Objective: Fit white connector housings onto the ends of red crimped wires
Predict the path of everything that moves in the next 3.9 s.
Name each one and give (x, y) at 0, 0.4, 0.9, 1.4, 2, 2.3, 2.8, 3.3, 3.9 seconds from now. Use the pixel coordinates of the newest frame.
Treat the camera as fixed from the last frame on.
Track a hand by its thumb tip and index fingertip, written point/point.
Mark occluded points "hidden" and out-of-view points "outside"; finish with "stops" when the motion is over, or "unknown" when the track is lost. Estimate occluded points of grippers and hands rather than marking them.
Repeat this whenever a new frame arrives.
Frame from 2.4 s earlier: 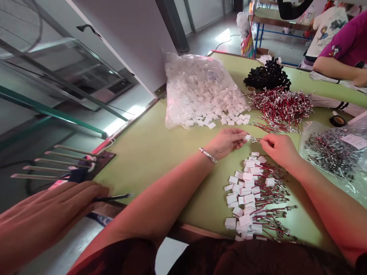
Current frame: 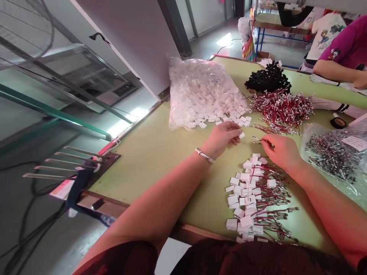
white connector housing: (241, 135) (249, 140) (250, 142) (255, 147) hidden hidden hidden hidden hidden
white connector housing: hidden hidden hidden hidden (236, 131) (238, 131) (248, 140) (254, 144) (256, 142)
red crimped wire: hidden hidden hidden hidden (258, 146) (262, 138) (256, 143) (260, 145) (261, 143)
left hand: (242, 131)/(240, 130) (248, 137)/(251, 136) (251, 138)/(248, 142) (258, 141)/(254, 147) (235, 133)/(238, 131) (239, 133)/(242, 132) (248, 136)/(248, 139) (255, 141)/(255, 142) (256, 144)/(257, 144)
right hand: (265, 142)/(262, 145) (261, 145)/(259, 149) (264, 146)/(264, 152) (262, 148)/(261, 152) (264, 145)/(263, 147) (267, 141)/(267, 143) (262, 145)/(258, 148) stops

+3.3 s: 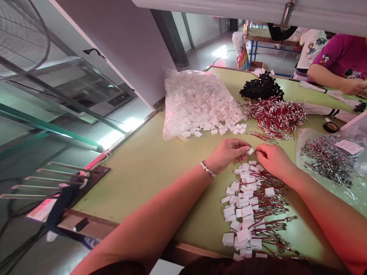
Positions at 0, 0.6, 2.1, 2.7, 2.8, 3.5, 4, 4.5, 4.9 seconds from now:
white connector housing: hidden hidden (242, 144) (247, 144) (248, 145) (251, 147) (245, 158) stops
red crimped wire: hidden hidden (257, 144) (254, 149) (254, 150) (256, 147) (254, 159) hidden hidden
white connector housing: hidden hidden hidden hidden hidden hidden hidden (230, 140) (242, 140)
left hand: (250, 147)/(250, 149) (251, 151)/(253, 151) (245, 141)/(246, 141) (245, 144)/(248, 141) (247, 145)/(248, 141) (251, 148)/(249, 146) (224, 133)/(229, 133) (230, 142)/(232, 139) (244, 144)/(243, 139)
right hand: (259, 152)/(257, 157) (259, 151)/(257, 154) (263, 143)/(262, 145) (256, 153)/(258, 157) (256, 153)/(260, 157) (257, 151)/(257, 156) (257, 159)/(258, 165) (264, 149)/(264, 150) (259, 146)/(257, 149)

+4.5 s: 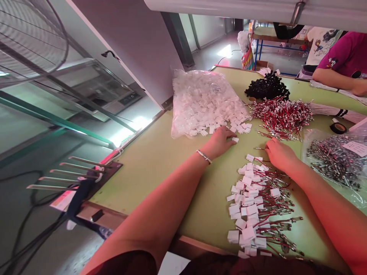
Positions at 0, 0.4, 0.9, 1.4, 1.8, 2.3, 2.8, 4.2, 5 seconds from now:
white connector housing: (235, 140) (247, 140) (250, 144) (252, 149) (259, 150) (253, 158) (253, 158) (253, 158) hidden
red crimped wire: (261, 148) (261, 144) (262, 144) (259, 149) (266, 151) (268, 160) (268, 160) hidden hidden
white connector housing: hidden hidden hidden hidden hidden hidden (245, 142) (250, 142) (253, 150)
red crimped wire: hidden hidden hidden hidden hidden (268, 141) (263, 144) (262, 149) (259, 150)
left hand: (235, 141)/(237, 138) (249, 144)/(249, 139) (253, 147)/(252, 143) (256, 151)/(256, 148) (247, 141)/(248, 133) (229, 134)/(232, 125) (250, 142)/(248, 141) (250, 142)/(251, 138) (255, 151)/(257, 149)
right hand: (269, 149)/(268, 151) (264, 147)/(262, 149) (268, 145)/(265, 148) (263, 150)/(261, 155) (267, 151)/(267, 156) (276, 142)/(273, 141) (271, 145)/(268, 145) (264, 150)/(262, 154) (263, 151)/(263, 155)

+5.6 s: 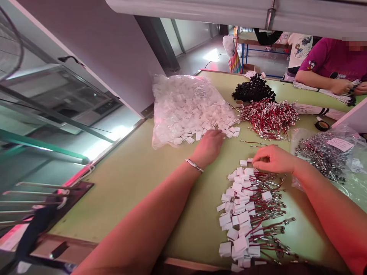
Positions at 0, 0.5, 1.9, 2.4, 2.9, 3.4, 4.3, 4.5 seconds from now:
white connector housing: hidden (223, 141) (242, 153) (246, 155) hidden hidden hidden hidden
red crimped wire: hidden (255, 147) (248, 153) (249, 153) hidden hidden hidden hidden
white connector housing: hidden hidden hidden hidden (236, 140) (236, 147) (240, 147) (241, 147)
red crimped wire: hidden hidden (248, 138) (248, 138) (251, 144) (254, 148) (249, 148) (249, 148)
left hand: (224, 137)/(228, 135) (223, 142)/(228, 141) (244, 150)/(243, 152) (249, 152)/(247, 155) (233, 144)/(234, 141) (236, 149)/(237, 147) (242, 148)/(244, 145) (243, 149)/(245, 147)
right hand: (255, 160)/(256, 166) (262, 147)/(261, 148) (253, 154)/(252, 157) (253, 155)/(253, 161) (257, 145)/(253, 142) (258, 148)/(259, 147) (254, 149)/(254, 151) (256, 149)/(253, 152)

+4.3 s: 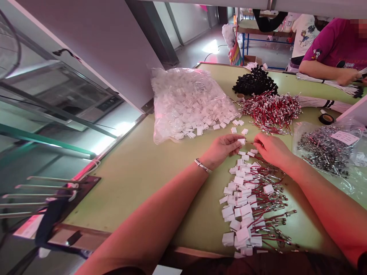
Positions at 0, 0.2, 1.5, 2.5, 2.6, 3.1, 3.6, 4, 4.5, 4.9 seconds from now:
pile of red wires with white housings: (252, 204) (252, 204) (252, 205) (224, 198) (218, 198) (213, 194) (199, 173) (157, 170) (148, 173) (145, 173)
left hand: (243, 143)/(245, 139) (244, 143)/(246, 141) (256, 163)/(260, 163) (216, 224)/(238, 177) (214, 232)/(230, 172) (259, 261)/(271, 202) (222, 189)/(228, 163) (173, 178)/(183, 160) (168, 188)/(180, 155) (256, 129)/(250, 127)
right hand: (256, 144)/(255, 145) (257, 144)/(255, 146) (253, 161)/(259, 167) (238, 210)/(233, 184) (230, 206)/(225, 179) (239, 199)/(227, 175) (234, 187)/(231, 164) (271, 135)/(270, 127) (276, 145)/(270, 143) (317, 133)/(308, 131)

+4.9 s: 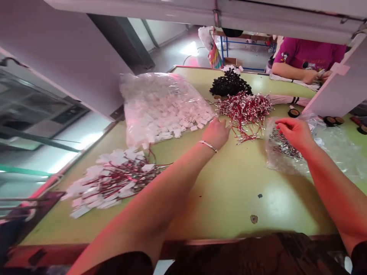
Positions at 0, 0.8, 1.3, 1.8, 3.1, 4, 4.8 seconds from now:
white connector housing: hidden (224, 137) (232, 135) (233, 137) (247, 140) (252, 151) hidden
red crimped wire: hidden hidden hidden hidden (264, 145) (257, 148) (255, 155)
left hand: (230, 127)/(226, 125) (227, 138)/(227, 137) (235, 138)/(234, 133) (235, 137)/(236, 135) (248, 141)/(250, 143) (254, 149)/(255, 155) (250, 150)/(248, 150)
right hand: (280, 126)/(274, 124) (276, 144)/(277, 148) (279, 144)/(278, 147) (271, 144)/(270, 146) (264, 146)/(261, 147) (261, 149)/(259, 151) (257, 156)/(258, 161)

